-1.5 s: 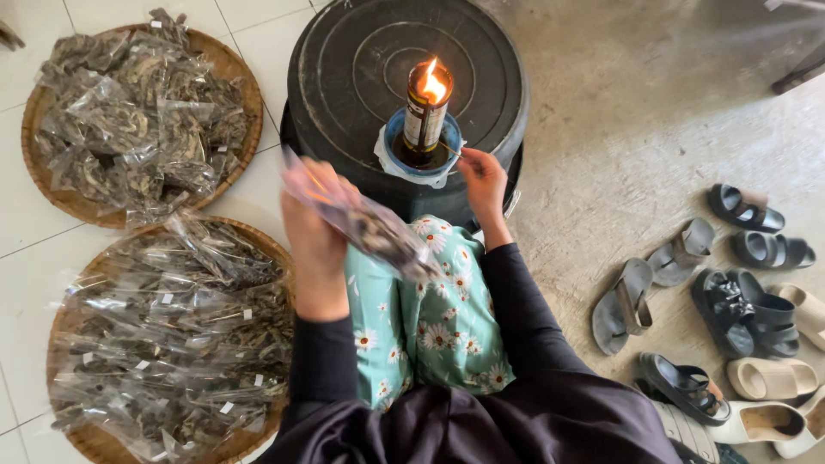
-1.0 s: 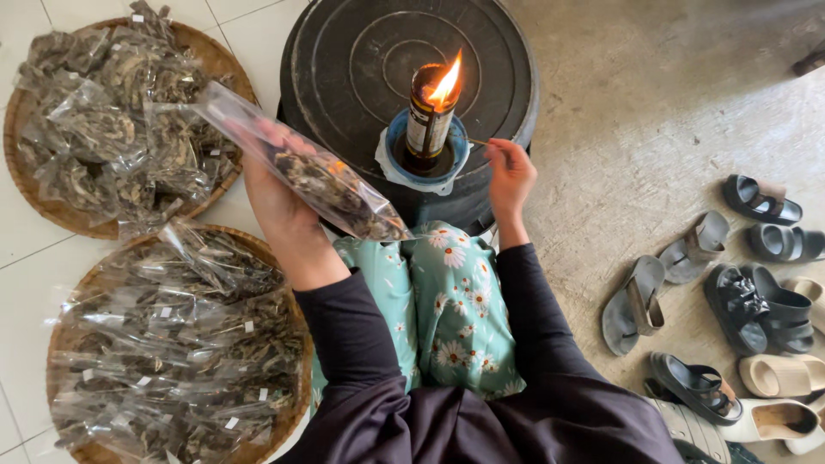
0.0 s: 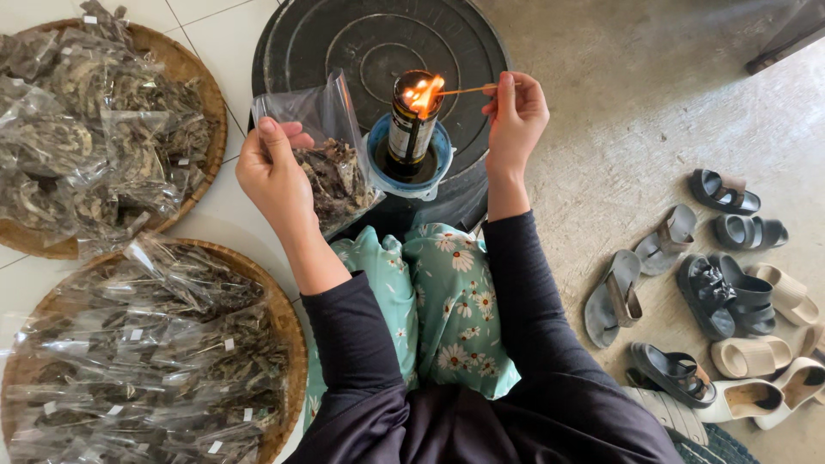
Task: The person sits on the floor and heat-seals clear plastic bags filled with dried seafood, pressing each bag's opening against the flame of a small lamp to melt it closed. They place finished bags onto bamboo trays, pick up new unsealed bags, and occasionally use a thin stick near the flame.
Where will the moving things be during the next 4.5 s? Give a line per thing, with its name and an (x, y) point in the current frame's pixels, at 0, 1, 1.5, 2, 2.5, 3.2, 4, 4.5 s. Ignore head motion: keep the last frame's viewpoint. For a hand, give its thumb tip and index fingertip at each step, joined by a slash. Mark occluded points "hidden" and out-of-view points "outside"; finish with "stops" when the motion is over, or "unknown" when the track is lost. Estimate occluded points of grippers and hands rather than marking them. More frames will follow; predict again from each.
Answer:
clear plastic bag of dried seafood: (322, 161) (325, 162) (330, 161) stops
thin wooden stick: (469, 90) (468, 89) (480, 89) (473, 91) (473, 95) (471, 93) (476, 94) (480, 140)
left hand: (262, 117)/(295, 129) (271, 116)/(301, 132) (279, 116)/(306, 130) (282, 114)/(309, 131) (285, 114)/(311, 132) (287, 114)/(313, 132) (288, 113)/(315, 132) (281, 114)/(310, 128)
right hand: (510, 76)/(506, 77) (517, 71)/(514, 69) (525, 75)/(521, 72) (515, 75)/(510, 71) (518, 75)/(514, 72) (517, 75)/(512, 73) (524, 77)/(520, 76) (527, 145)/(525, 142)

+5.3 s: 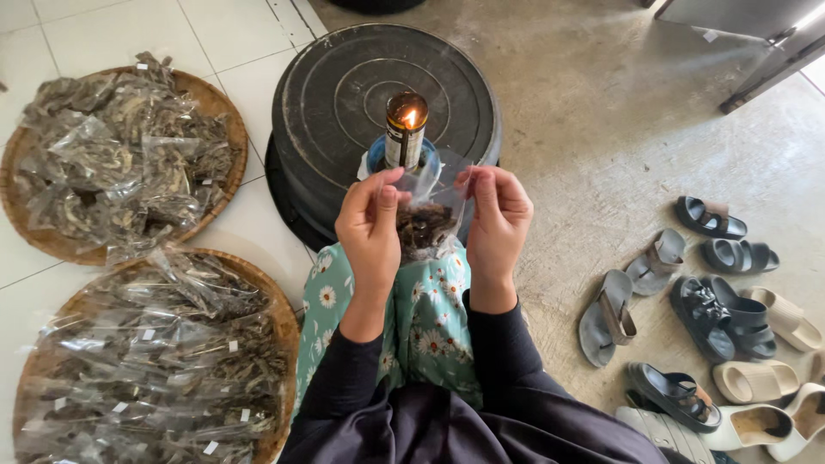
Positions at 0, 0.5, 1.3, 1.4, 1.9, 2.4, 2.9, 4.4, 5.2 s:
clear plastic bag of dried seafood: (427, 213) (415, 217) (420, 232) (421, 234) (424, 228) (420, 234) (419, 236) (414, 281) (408, 209)
left hand: (388, 186)/(401, 182) (379, 196)/(383, 189) (379, 223)/(391, 209) (377, 224)/(388, 216) (412, 214)/(412, 186) (422, 211)/(413, 211) (385, 226)/(388, 226) (399, 259)/(397, 256) (400, 161)/(396, 161)
right hand: (484, 171)/(469, 165) (468, 184)/(457, 183) (464, 217)/(464, 204) (466, 214)/(463, 205) (448, 199)/(442, 193) (439, 201)/(436, 199) (464, 203)/(458, 201) (515, 217)/(506, 217) (425, 160)/(418, 160)

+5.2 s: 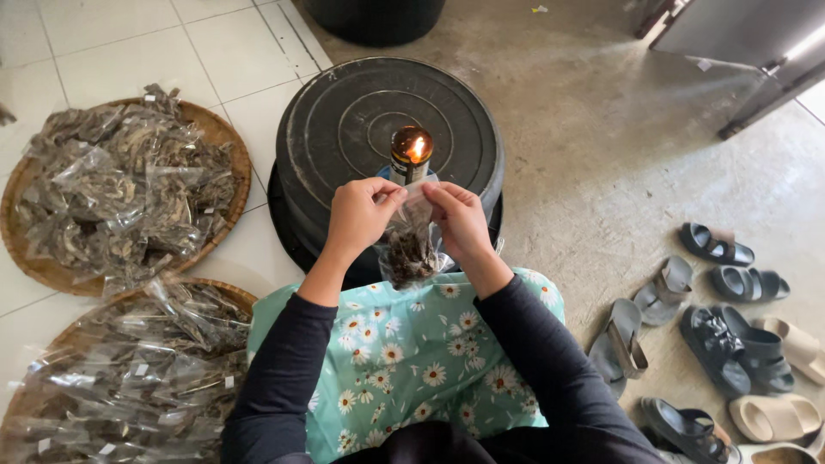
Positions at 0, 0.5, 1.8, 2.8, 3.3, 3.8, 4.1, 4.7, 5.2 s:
clear plastic bag of dried seafood: (411, 238) (405, 238) (413, 228) (421, 222) (411, 226) (412, 225) (419, 223) (475, 236) (496, 236)
left hand: (403, 191)/(399, 192) (394, 187)/(392, 191) (399, 183)/(397, 188) (408, 178)/(406, 184) (396, 184)/(396, 191) (398, 182)/(397, 188) (408, 179)/(406, 185) (287, 280)/(266, 262) (301, 288)/(245, 297)
right hand: (428, 189)/(421, 189) (424, 179)/(419, 180) (430, 175)/(429, 177) (441, 168)/(438, 169) (428, 173)/(427, 174) (430, 172)/(429, 171) (439, 171)/(438, 171) (505, 190)/(501, 188) (531, 189)/(527, 188)

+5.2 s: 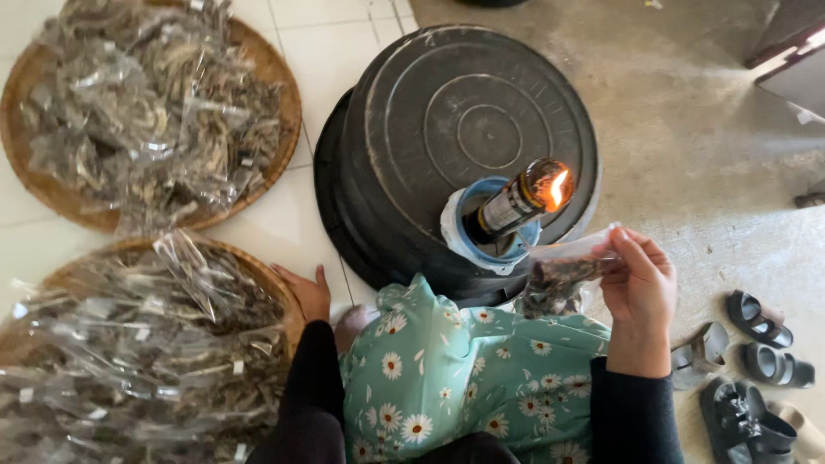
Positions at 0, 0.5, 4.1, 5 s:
clear plastic bag of dried seafood: (565, 273) (583, 284) (536, 234) (523, 282)
round bamboo tray of labeled seafood bags: (142, 376) (108, 412) (123, 359) (123, 359)
left hand: (324, 259)/(264, 256) (301, 298)/(248, 296) (80, 391)/(11, 412) (537, 262)/(537, 252)
right hand: (623, 236)/(619, 233) (647, 249)/(646, 246) (594, 199)/(592, 194) (547, 252)/(554, 234)

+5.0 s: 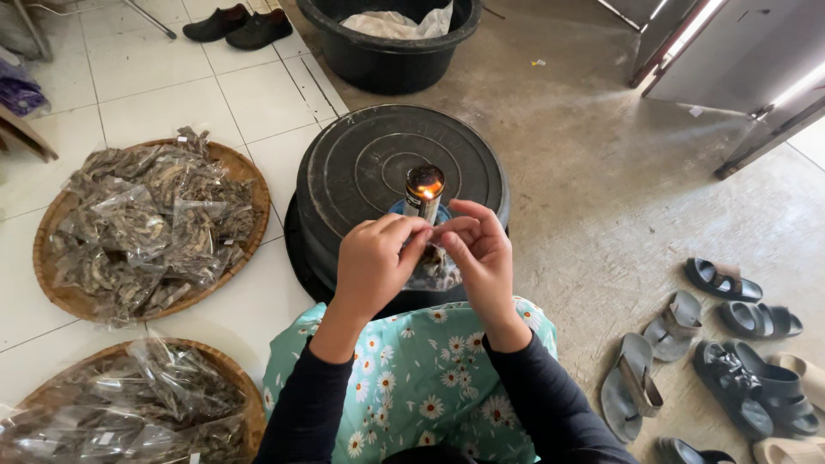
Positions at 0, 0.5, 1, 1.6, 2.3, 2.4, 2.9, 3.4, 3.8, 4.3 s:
left hand: (428, 234)/(426, 227) (429, 230)/(427, 229) (425, 231)/(420, 230) (411, 224)/(409, 222) (396, 215)/(396, 222) (396, 215)/(396, 222) (395, 214)/(397, 220) (399, 213)/(401, 221) (392, 216)/(396, 224) (400, 217)/(407, 222)
right hand: (449, 234)/(451, 220) (460, 226)/(442, 222) (450, 232)/(441, 233) (448, 218)/(443, 220) (438, 212)/(435, 215) (438, 212)/(435, 214) (440, 209)/(437, 213) (443, 207)/(440, 210) (438, 208)/(435, 212) (446, 204)/(444, 206)

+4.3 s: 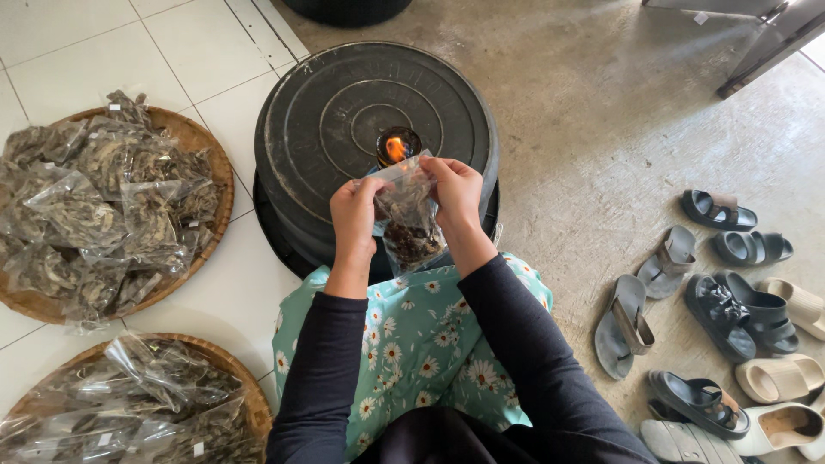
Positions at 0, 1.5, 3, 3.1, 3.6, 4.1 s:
clear plastic bag of dried seafood: (410, 215) (414, 217) (447, 203) stops
left hand: (378, 180)/(386, 184) (378, 177)/(382, 186) (405, 176)/(410, 180) (408, 174)/(413, 178) stops
right hand: (427, 159)/(426, 162) (433, 158)/(446, 161) (474, 144)/(488, 150) (479, 144)/(493, 150) stops

